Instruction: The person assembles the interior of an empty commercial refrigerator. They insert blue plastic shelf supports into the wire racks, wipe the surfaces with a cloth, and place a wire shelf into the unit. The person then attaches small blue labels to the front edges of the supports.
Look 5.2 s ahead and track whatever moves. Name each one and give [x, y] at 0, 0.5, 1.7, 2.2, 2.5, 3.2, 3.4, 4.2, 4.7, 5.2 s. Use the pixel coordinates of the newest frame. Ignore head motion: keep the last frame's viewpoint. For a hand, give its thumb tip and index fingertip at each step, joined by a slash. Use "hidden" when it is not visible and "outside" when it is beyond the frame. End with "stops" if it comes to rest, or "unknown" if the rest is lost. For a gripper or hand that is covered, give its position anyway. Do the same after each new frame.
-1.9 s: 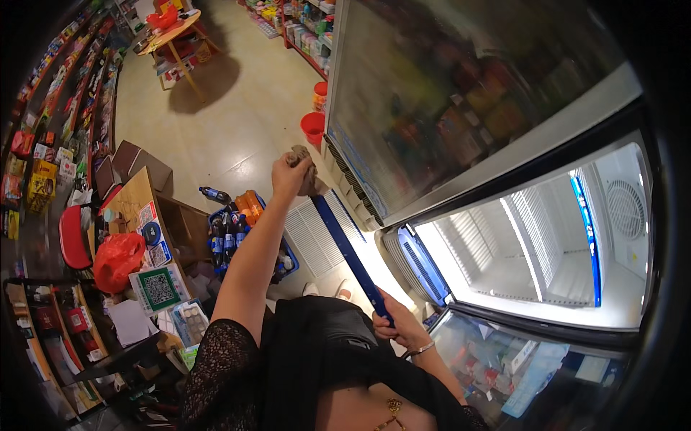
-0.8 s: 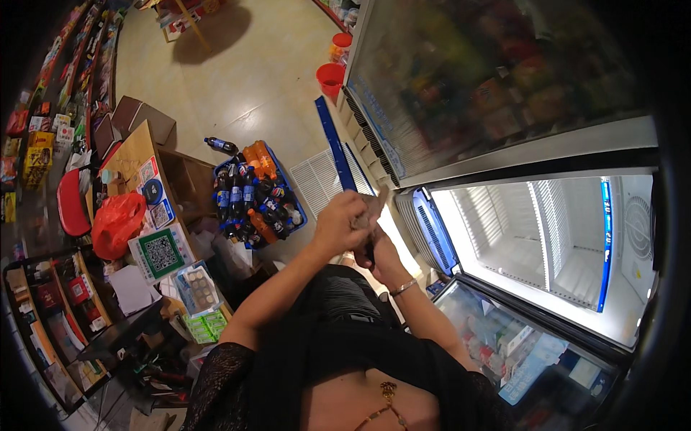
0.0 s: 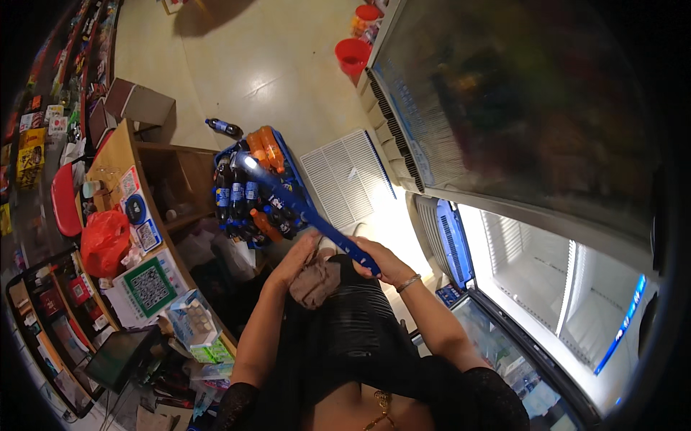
long blue plastic shelf strip: [311, 217] [293, 259] [290, 232] [370, 276] [438, 317] [497, 341] [502, 341] [510, 343] [508, 340] [508, 336]
brown cleaning cloth: [315, 282] [321, 268] [329, 259] [377, 323] [426, 352] [466, 369] [470, 369] [478, 371] [477, 368] [476, 365]
small blue 3.0 price label: [350, 178] [350, 178] [432, 219] [491, 326] [511, 351] [514, 376] stops
left hand: [312, 237]/[328, 239] [312, 254]/[316, 252] [310, 220]/[317, 215] [392, 275]/[402, 266] [461, 318]/[466, 305] [509, 346]/[507, 334] [513, 347]/[510, 334] [521, 349]/[517, 336] [519, 345]/[517, 333] [519, 342]/[515, 329]
right hand: [358, 238]/[339, 238] [360, 186]/[362, 176] [428, 225]/[437, 195] [493, 333]/[495, 326] [514, 357]/[516, 350] [518, 382]/[519, 376] [515, 383]/[517, 377] [516, 380]/[518, 375] [521, 380]/[523, 377] [515, 382]/[518, 378]

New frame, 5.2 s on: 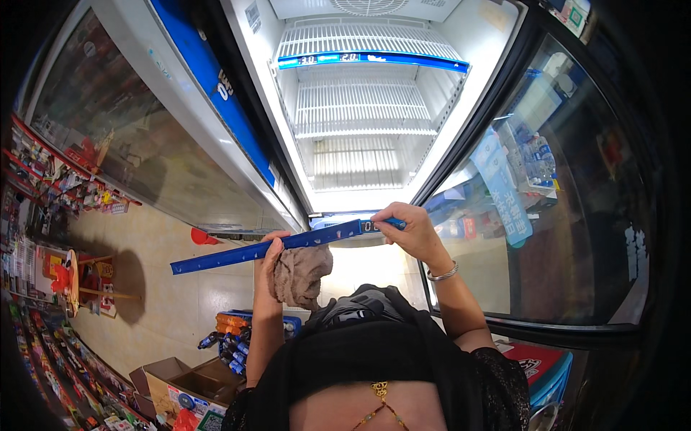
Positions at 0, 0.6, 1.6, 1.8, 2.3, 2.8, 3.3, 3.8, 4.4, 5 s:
small blue 3.0 price label: [380, 225] [379, 224] [348, 235] [343, 233] [345, 226] [367, 218] [364, 218] [367, 224] [369, 226] [350, 234]
right hand: [379, 225]/[376, 221] [378, 225]/[373, 220] [351, 221]/[341, 212] [352, 223]/[345, 215] [367, 219]/[370, 221] [368, 217]/[363, 210] [365, 219]/[365, 216] [365, 225]/[367, 223] [368, 227]/[370, 222] [351, 235]/[351, 220]

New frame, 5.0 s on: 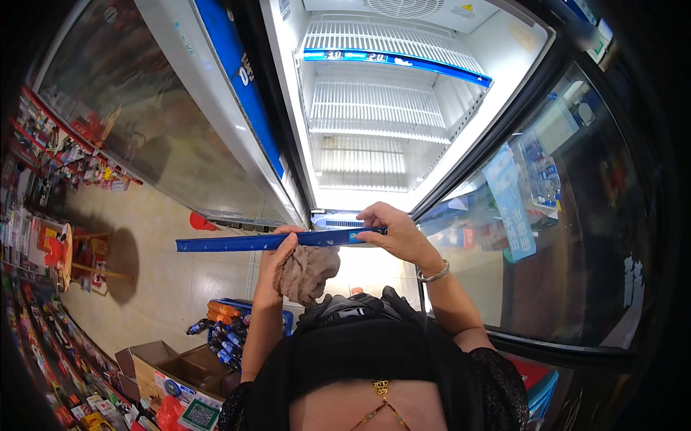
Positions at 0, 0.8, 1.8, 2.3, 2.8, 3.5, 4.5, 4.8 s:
long blue plastic shelf strip: [276, 241] [263, 248] [288, 240] [292, 236] [294, 248] [292, 238] [387, 141] [388, 132]
brown cleaning cloth: [308, 273] [321, 285] [344, 290] [339, 283] [332, 294] [330, 283] [311, 274] [310, 278]
small blue 3.0 price label: [360, 235] [328, 244] [284, 236] [264, 232] [251, 239] [249, 236] [349, 139] [352, 127]
left hand: [293, 234]/[299, 231] [328, 257]/[326, 240] [364, 263]/[355, 241] [355, 258]/[351, 235] [350, 263]/[352, 254] [343, 252]/[345, 238] [304, 246]/[303, 238] [298, 252]/[297, 243]
right hand: [361, 235]/[361, 221] [328, 249]/[347, 240] [242, 238]/[241, 217] [282, 231]/[278, 216] [254, 243]/[267, 242] [300, 251]/[293, 230] [394, 150]/[389, 135] [391, 138]/[387, 127]

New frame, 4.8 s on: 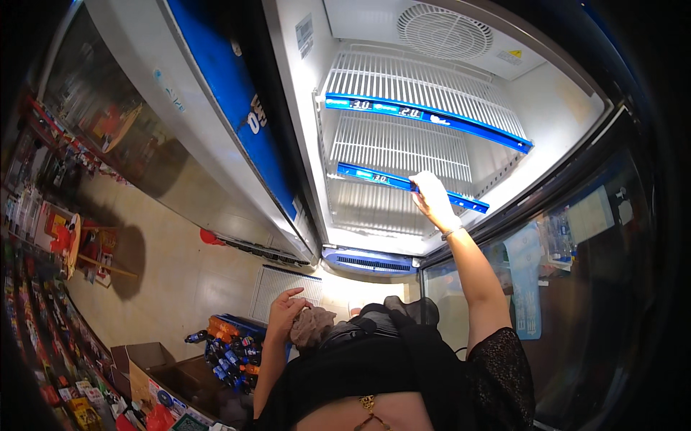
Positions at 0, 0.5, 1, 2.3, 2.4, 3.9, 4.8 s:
long blue plastic shelf strip: [411, 186] [400, 186] [402, 192] stops
brown cleaning cloth: [312, 326] [309, 322] [355, 209] [353, 207] [353, 207] [350, 211] [347, 212]
left hand: [303, 300]/[302, 290] [299, 291]/[299, 282] [358, 203]/[351, 200] [364, 201]/[352, 192] [364, 201]/[351, 192] [331, 175]/[352, 182] [328, 181]/[339, 186]
right hand: [413, 193]/[411, 181] [405, 194]/[402, 183] [401, 200]/[398, 186] [457, 196]/[453, 198] [457, 196]/[453, 199] [427, 197]/[422, 201] [366, 182]/[367, 191]

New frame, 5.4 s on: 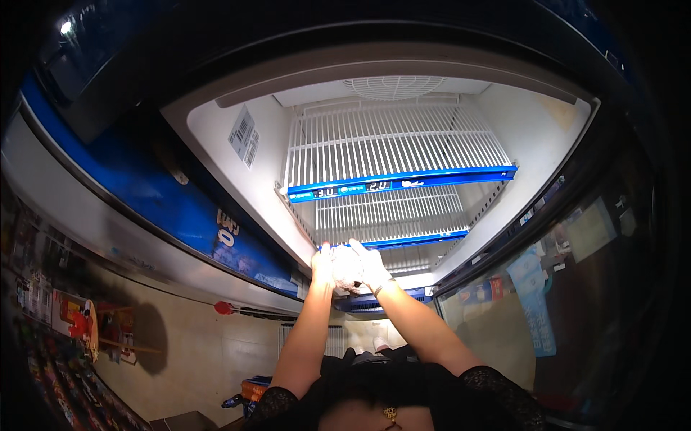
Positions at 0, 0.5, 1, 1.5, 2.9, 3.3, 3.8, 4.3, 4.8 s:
brown cleaning cloth: [345, 269] [346, 267] [357, 265] [352, 272] [347, 271] [348, 270] [338, 309] [330, 320] [333, 315]
left hand: [323, 242]/[336, 245] [322, 243]/[331, 246] [334, 239]/[345, 243] [335, 240]/[354, 249] [324, 239]/[338, 245] [329, 239]/[342, 246] [330, 275]/[335, 271] [318, 283]/[322, 273] [324, 275]/[319, 254]
right hand: [351, 246]/[348, 248] [336, 266]/[338, 259] [361, 244]/[353, 250] [449, 230]/[447, 232] [450, 226]/[445, 229] [449, 226]/[444, 231] [403, 247]/[401, 244] [388, 226]/[387, 192] [395, 222]/[396, 213]

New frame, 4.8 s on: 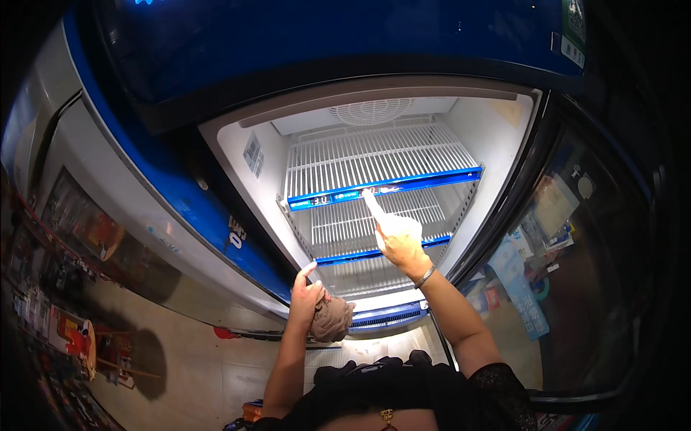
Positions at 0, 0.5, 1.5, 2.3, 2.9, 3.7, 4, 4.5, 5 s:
brown cleaning cloth: [330, 319] [328, 285] [334, 289] [330, 292] [325, 293] [325, 291] [318, 292] [332, 312] [319, 366]
small blue 2.0 price label: [356, 194] [368, 192] [455, 178] [460, 177] stops
left hand: [320, 282]/[315, 264] [320, 240]/[299, 204] [316, 242]/[297, 206] [319, 243]/[297, 211] [315, 243]/[287, 212] [316, 242]/[289, 208] [316, 242]/[289, 207] [307, 270]/[294, 242] [283, 340]/[276, 326]
right hand: [378, 229]/[379, 221] [391, 224]/[384, 194] [463, 207]/[464, 204] [465, 204]/[471, 180] [355, 227]/[336, 198] [358, 224]/[337, 198] [358, 225]/[341, 197] [381, 242]/[372, 214] [335, 357]/[323, 352]

